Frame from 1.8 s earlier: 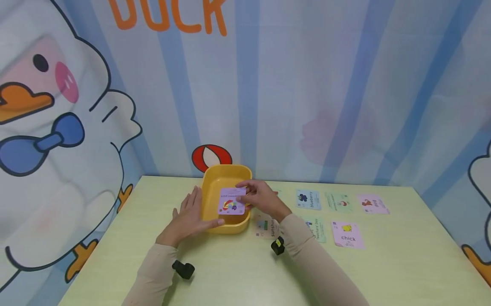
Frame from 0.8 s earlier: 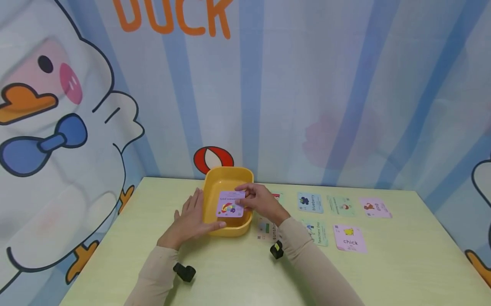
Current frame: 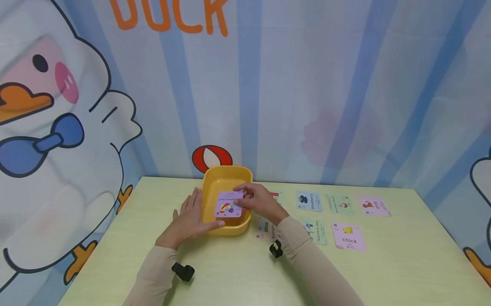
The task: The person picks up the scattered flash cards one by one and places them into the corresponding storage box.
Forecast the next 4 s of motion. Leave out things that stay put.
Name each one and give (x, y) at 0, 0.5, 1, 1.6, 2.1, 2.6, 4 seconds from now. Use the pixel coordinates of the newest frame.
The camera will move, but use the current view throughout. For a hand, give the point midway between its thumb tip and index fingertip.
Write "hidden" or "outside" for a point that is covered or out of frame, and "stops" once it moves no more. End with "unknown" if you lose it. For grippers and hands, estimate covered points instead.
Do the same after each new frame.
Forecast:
purple rainbow flash card: (229, 204) (229, 205) (229, 206) (233, 213) (228, 218) stops
right hand: (234, 193) (234, 194) (234, 194) (235, 194) (236, 192) (241, 192) (265, 197)

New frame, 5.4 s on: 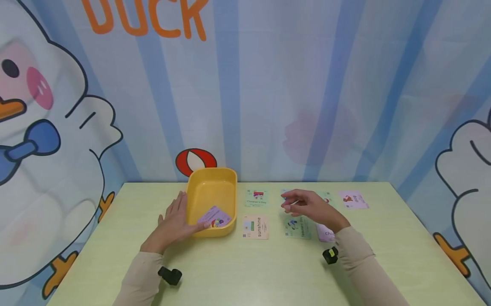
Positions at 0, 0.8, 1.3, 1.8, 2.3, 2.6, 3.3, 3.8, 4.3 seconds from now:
right hand: (280, 198) (297, 202) (306, 205) (315, 206) (320, 206) (323, 207) (325, 208) (324, 210) (324, 213)

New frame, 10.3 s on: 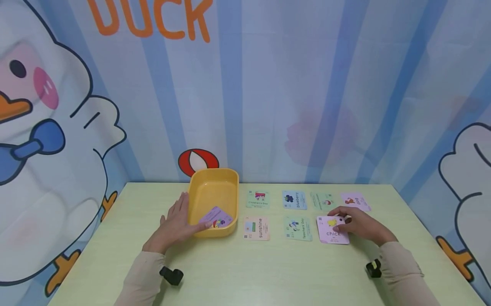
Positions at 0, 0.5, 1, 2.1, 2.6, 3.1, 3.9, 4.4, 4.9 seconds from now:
pink chick flash card: (333, 230) (334, 229) (333, 227) (331, 222) (328, 221) (323, 217) (319, 214) (318, 214) (316, 211)
right hand: (322, 217) (325, 214) (325, 212) (322, 209) (319, 207) (316, 204) (313, 203) (312, 201) (310, 199)

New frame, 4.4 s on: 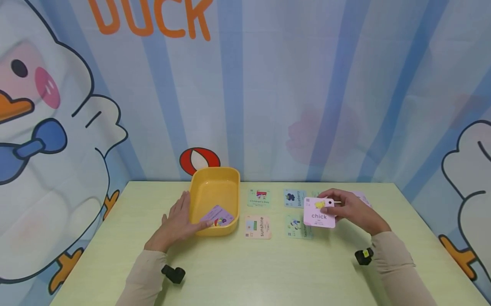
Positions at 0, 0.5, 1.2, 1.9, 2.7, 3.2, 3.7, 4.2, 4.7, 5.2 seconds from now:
pink chick flash card: (319, 212) (317, 210) (313, 209) (305, 208) (299, 208) (293, 208) (289, 206) (287, 206) (282, 206) (276, 204)
right hand: (313, 200) (311, 198) (308, 197) (301, 196) (294, 195) (290, 195) (285, 194) (284, 195) (280, 194) (274, 192)

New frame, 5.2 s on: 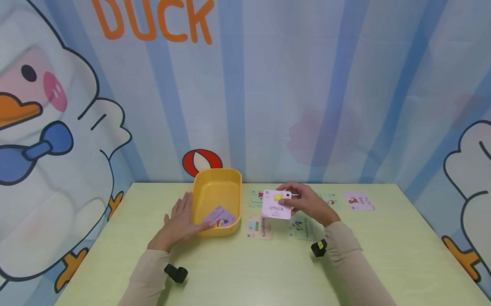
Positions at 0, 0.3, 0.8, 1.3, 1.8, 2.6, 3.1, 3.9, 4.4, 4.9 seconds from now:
pink chick flash card: (277, 205) (271, 204) (263, 203) (257, 202) (251, 202) (243, 203) (240, 204) (236, 205) (232, 205) (229, 205)
right hand: (275, 193) (270, 192) (262, 191) (256, 191) (251, 190) (244, 192) (241, 192) (237, 193) (234, 193) (231, 193)

